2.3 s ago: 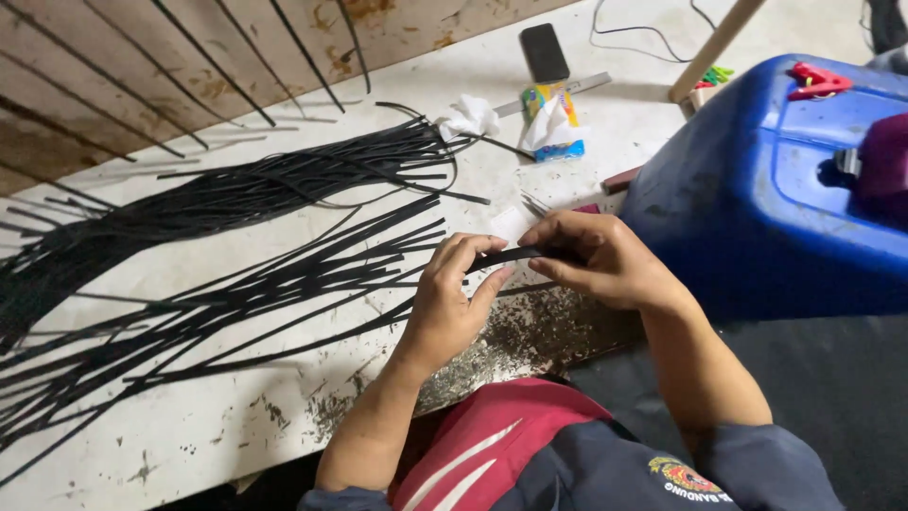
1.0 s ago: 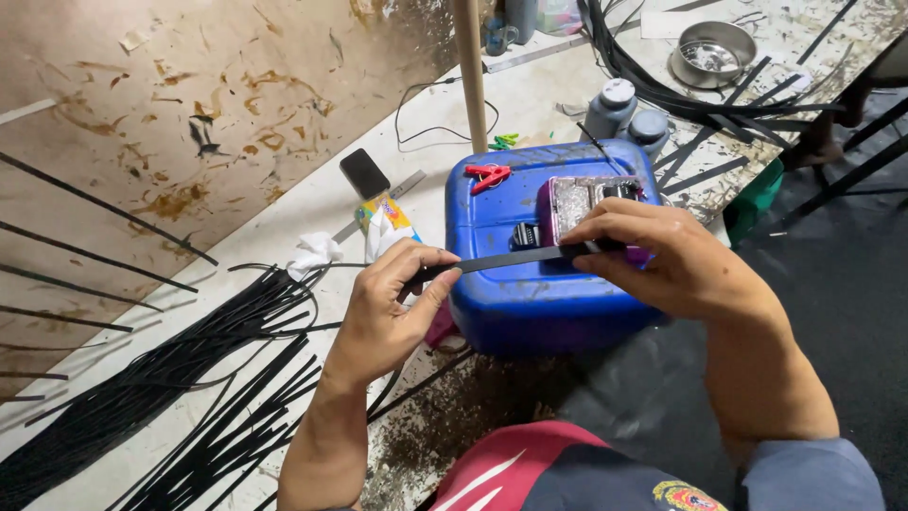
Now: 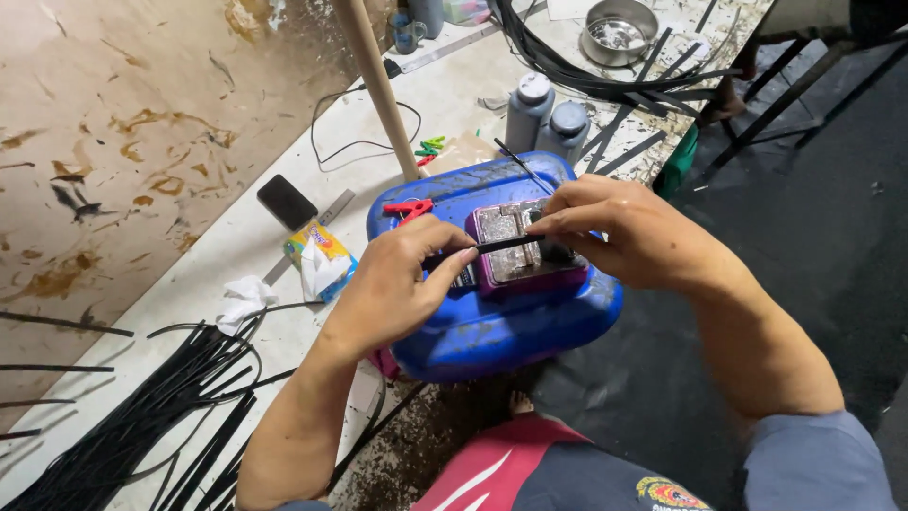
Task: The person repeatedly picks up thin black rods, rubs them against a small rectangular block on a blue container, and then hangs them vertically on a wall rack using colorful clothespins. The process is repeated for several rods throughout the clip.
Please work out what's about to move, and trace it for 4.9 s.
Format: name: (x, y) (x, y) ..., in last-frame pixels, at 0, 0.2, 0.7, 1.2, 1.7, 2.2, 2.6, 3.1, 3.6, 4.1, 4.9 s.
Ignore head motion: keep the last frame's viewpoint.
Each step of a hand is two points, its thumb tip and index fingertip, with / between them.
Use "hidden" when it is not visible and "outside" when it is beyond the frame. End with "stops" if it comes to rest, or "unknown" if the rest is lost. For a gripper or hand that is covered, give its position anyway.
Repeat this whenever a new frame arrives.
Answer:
thin flat black strip: (499, 244) (510, 233) (499, 238) (500, 236) (526, 232) (532, 232) (547, 231) (553, 231) (558, 230) (565, 231) (551, 234)
left hand: (471, 254)/(476, 248) (477, 241)/(481, 235) (465, 250)/(467, 241) (469, 247)/(469, 245) (500, 243)/(500, 243) (503, 245)/(506, 246) (520, 241)/(523, 251) stops
right hand: (550, 234)/(536, 240) (561, 222)/(548, 227) (543, 225)/(542, 224) (545, 225)/(543, 227) (576, 226)/(572, 232) (571, 222)/(566, 229) (586, 225)/(573, 231) (589, 223)/(581, 228) (600, 219)/(597, 223) (610, 221)/(607, 226) (570, 226)/(572, 231)

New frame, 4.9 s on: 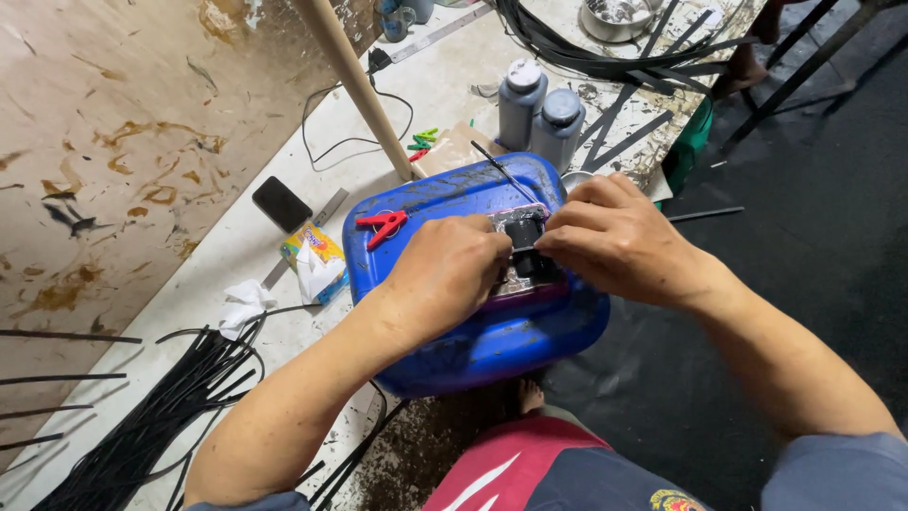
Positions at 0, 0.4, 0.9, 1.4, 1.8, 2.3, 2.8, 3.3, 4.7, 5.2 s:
thin flat black strip: (524, 250) (538, 245) (541, 246) (543, 245) (532, 251) (525, 250) (523, 248) (528, 244) (552, 245) (542, 247)
right hand: (541, 243)/(545, 247) (571, 233)/(574, 237) (575, 236)/(579, 239) (580, 234)/(583, 236) (550, 242)/(556, 245) (535, 242)/(544, 243) (535, 242)/(543, 241) (543, 237)/(552, 238) (595, 238)/(604, 235) (567, 245)/(580, 240)

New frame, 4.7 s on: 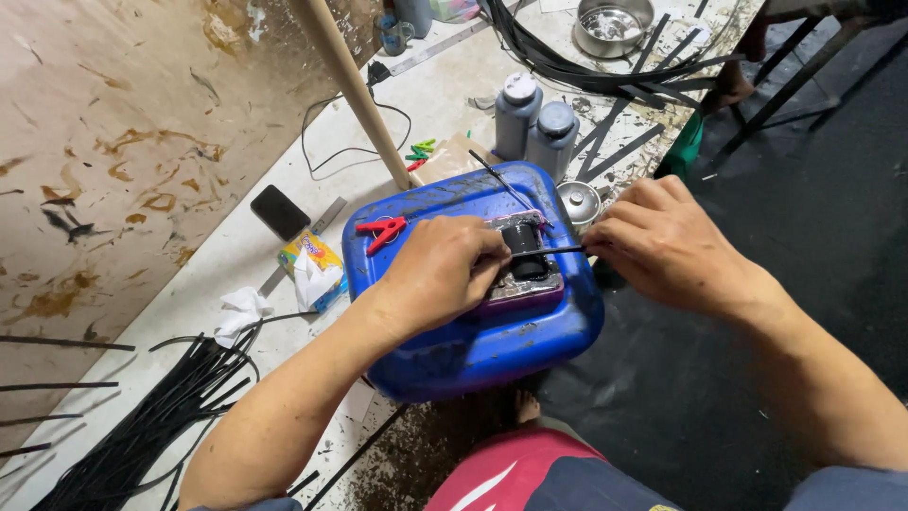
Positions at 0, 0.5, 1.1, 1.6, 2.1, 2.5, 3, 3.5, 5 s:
thin flat black strip: (548, 251) (538, 253) (543, 251) (532, 252) (530, 252) (555, 245) (551, 248) (547, 248) (526, 254)
right hand: (589, 245)/(598, 242) (563, 251)/(575, 247) (576, 245)/(587, 243) (552, 245)/(563, 246) (548, 248)/(561, 247) (598, 244)/(608, 240) (590, 239)/(599, 235) (585, 239)/(594, 237) (540, 247)/(556, 248)

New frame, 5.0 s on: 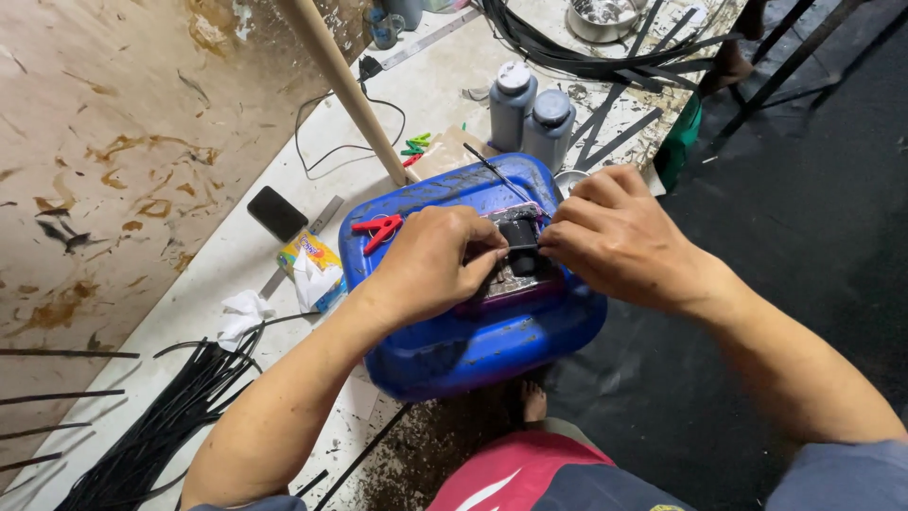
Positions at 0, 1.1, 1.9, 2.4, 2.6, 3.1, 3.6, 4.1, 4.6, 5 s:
thin flat black strip: (524, 247) (520, 247) (525, 248) (545, 243) (554, 242) (570, 240) (642, 323) (676, 429) outside outside
left hand: (496, 254)/(502, 249) (497, 258)/(501, 252) (498, 258)/(500, 255) (492, 258)/(523, 256) (492, 260)/(532, 249) (501, 265)/(556, 234) (525, 271)/(535, 229) (659, 383)/(647, 386) outside outside
right hand: (538, 239)/(554, 240) (531, 237)/(548, 238) (537, 236)/(557, 238) (564, 225)/(580, 236) (578, 225)/(594, 236) (599, 216)/(604, 235) (637, 236)/(653, 236) (671, 339)/(691, 347) outside outside

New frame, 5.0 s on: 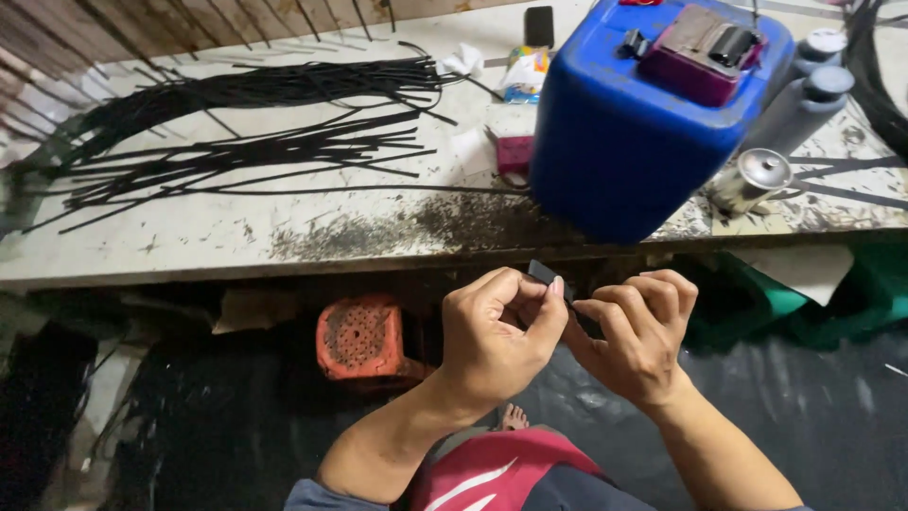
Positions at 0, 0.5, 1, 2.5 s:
thin flat black strip: (548, 277) (394, 419) outside outside
left hand: (555, 283)/(549, 301) (374, 458)/(371, 479) outside outside
right hand: (563, 302)/(576, 307) (444, 420)/(451, 425) (336, 506)/(352, 508) (52, 471)/(66, 452)

